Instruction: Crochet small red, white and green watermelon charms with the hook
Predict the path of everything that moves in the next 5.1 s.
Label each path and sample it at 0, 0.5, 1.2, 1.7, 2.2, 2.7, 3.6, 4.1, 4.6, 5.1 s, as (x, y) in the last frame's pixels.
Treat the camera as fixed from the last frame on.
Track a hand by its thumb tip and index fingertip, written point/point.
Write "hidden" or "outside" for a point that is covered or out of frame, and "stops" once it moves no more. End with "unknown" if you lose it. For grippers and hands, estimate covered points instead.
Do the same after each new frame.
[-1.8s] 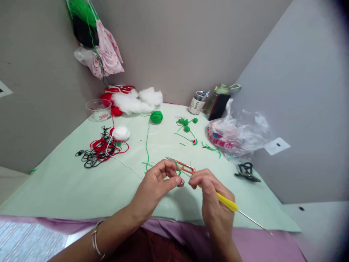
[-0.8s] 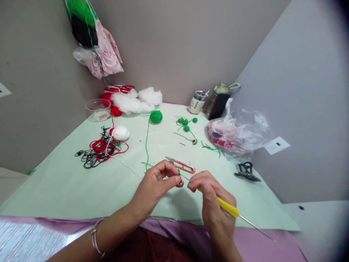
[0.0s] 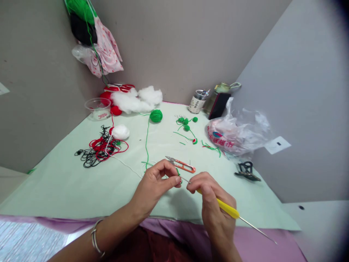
yellow-handled crochet hook: (226, 208) (226, 208) (209, 201) (212, 203) (211, 202) (223, 202) (229, 210) (226, 199) (221, 220) (223, 204)
crocheted watermelon charm with green yarn tail: (179, 181) (180, 182) (181, 180) (182, 185) (182, 184) (184, 184) (183, 186) (183, 188) (182, 183) (182, 187)
left hand: (184, 177)/(176, 179) (185, 175)/(178, 177) (177, 166)/(179, 164) (176, 167)/(172, 176) (184, 180)/(183, 179) (187, 180)/(182, 180) (186, 182)/(181, 182) (184, 184)/(182, 185) (185, 184)/(179, 185) (188, 184)/(182, 185)
right hand: (202, 180)/(189, 194) (199, 183)/(190, 192) (182, 182)/(185, 182) (184, 184)/(187, 186) (183, 183)/(187, 183) (206, 184)/(191, 176) (209, 190)/(187, 193) (207, 181)/(188, 193) (195, 189)/(180, 193) (205, 182)/(185, 191)

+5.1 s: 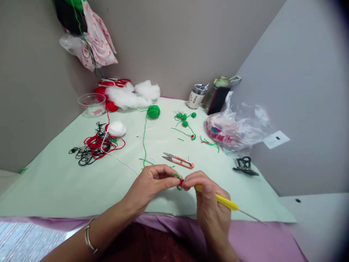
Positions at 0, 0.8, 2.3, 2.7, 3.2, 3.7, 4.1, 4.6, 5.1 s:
yellow-handled crochet hook: (222, 201) (212, 190) (211, 189) (211, 191) (205, 193) (203, 185) (207, 190) (201, 191) (208, 187)
crocheted watermelon charm with green yarn tail: (181, 183) (185, 188) (188, 174) (183, 173) (184, 175) (179, 174) (182, 174) stops
left hand: (186, 180)/(180, 182) (168, 160)/(170, 157) (187, 172)/(187, 161) (187, 178)/(186, 159) (180, 174)/(185, 161) (176, 175)/(191, 165) (179, 172)/(185, 164) (175, 171)/(185, 161) (176, 174)/(185, 162)
right hand: (203, 179)/(183, 188) (183, 182)/(186, 186) (182, 176)/(184, 173) (187, 171)/(183, 173) (180, 179)/(182, 176) (183, 172)/(177, 172) (184, 173)/(182, 172) (179, 175)/(176, 171) (182, 172)/(179, 172)

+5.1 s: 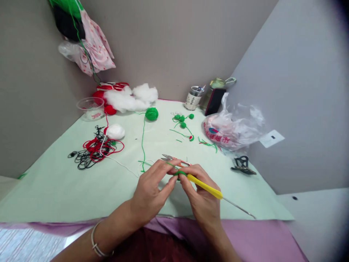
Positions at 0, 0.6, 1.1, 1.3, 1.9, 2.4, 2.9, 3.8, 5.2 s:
yellow-handled crochet hook: (206, 187) (203, 206) (210, 187) (198, 202) (218, 179) (223, 181) (210, 184) (206, 188) (199, 198)
left hand: (174, 175)/(183, 163) (180, 170)/(179, 157) (184, 176)/(179, 153) (184, 173)/(178, 154) (179, 173)/(183, 160) (181, 173)/(185, 165) (184, 174)/(185, 162) (182, 178)/(184, 164) (179, 169)/(185, 161)
right hand: (180, 173)/(177, 173) (181, 186)/(176, 179) (188, 178)/(185, 180) (183, 178)/(179, 170) (201, 174)/(192, 176) (204, 174)/(196, 174) (189, 176)/(183, 175) (183, 174)/(179, 175) (180, 182)/(176, 179)

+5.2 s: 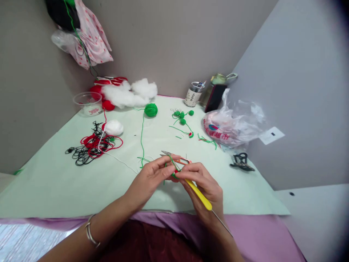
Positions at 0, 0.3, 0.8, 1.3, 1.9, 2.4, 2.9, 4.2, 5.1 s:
yellow-handled crochet hook: (198, 194) (201, 194) (204, 191) (200, 203) (198, 218) (211, 210) (195, 215) (194, 204) (219, 192)
crocheted watermelon charm with green yarn tail: (176, 175) (179, 178) (177, 175) (176, 173) (172, 169) (172, 170) (172, 167) (174, 172) (177, 176)
left hand: (178, 165)/(184, 157) (181, 172)/(183, 158) (184, 179)/(179, 154) (182, 173)/(175, 150) (172, 168)/(168, 149) (169, 171)/(171, 154) (169, 167)/(170, 151) (176, 171)/(173, 152) (183, 174)/(183, 156)
right hand: (180, 178)/(175, 175) (181, 180)/(176, 174) (183, 178)/(181, 175) (182, 180)/(178, 174) (182, 193)/(173, 186) (187, 186)/(178, 186) (181, 187)/(172, 182) (179, 182)/(173, 177) (196, 183)/(190, 176)

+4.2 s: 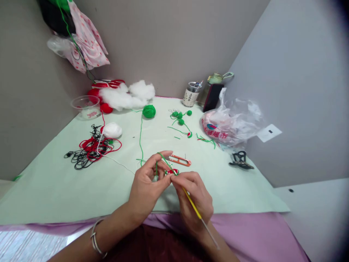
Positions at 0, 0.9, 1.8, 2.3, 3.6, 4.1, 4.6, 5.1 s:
yellow-handled crochet hook: (193, 205) (217, 192) (224, 191) (216, 179) (208, 203) (219, 180) (210, 191) (219, 178)
crocheted watermelon charm with green yarn tail: (173, 172) (175, 177) (175, 176) (176, 177) (177, 179) (174, 183) (181, 181) (176, 185)
left hand: (175, 172)/(172, 153) (181, 175)/(181, 157) (183, 177)/(181, 156) (183, 178)/(185, 160) (186, 178)/(184, 158) (178, 178)/(186, 167) (185, 175)/(184, 161) (182, 176)/(185, 166)
right hand: (178, 183)/(171, 178) (195, 183)/(188, 177) (200, 182)/(192, 180) (200, 174)/(192, 176) (186, 182)/(180, 174) (204, 175)/(197, 176) (187, 179)/(180, 175) (205, 173)/(197, 175)

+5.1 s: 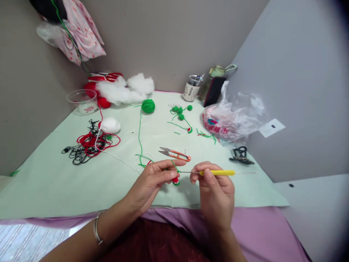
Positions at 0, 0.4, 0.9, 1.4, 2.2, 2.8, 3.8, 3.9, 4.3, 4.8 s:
yellow-handled crochet hook: (219, 172) (193, 207) (220, 175) (215, 181) (217, 169) (233, 172) (194, 165) (197, 161) (183, 130) (190, 114)
crocheted watermelon charm with green yarn tail: (176, 180) (176, 175) (173, 181) (180, 177) (176, 180) (174, 177) (173, 180) (175, 180) (167, 159) (161, 143)
left hand: (181, 171)/(185, 161) (184, 170)/(184, 154) (179, 172)/(185, 162) (184, 171)/(184, 158) (180, 172)/(185, 160) (179, 172)/(179, 161) (176, 178)/(180, 172) (178, 174)/(180, 175) (176, 152)/(172, 155) (169, 133)/(164, 140)
right hand: (205, 168)/(197, 170) (181, 181)/(176, 173) (205, 170)/(197, 171) (194, 173)/(185, 173) (205, 167)/(196, 170) (214, 167)/(203, 164) (183, 165)/(187, 178) (182, 162)/(187, 173) (170, 132)/(174, 143) (181, 113)/(176, 124)

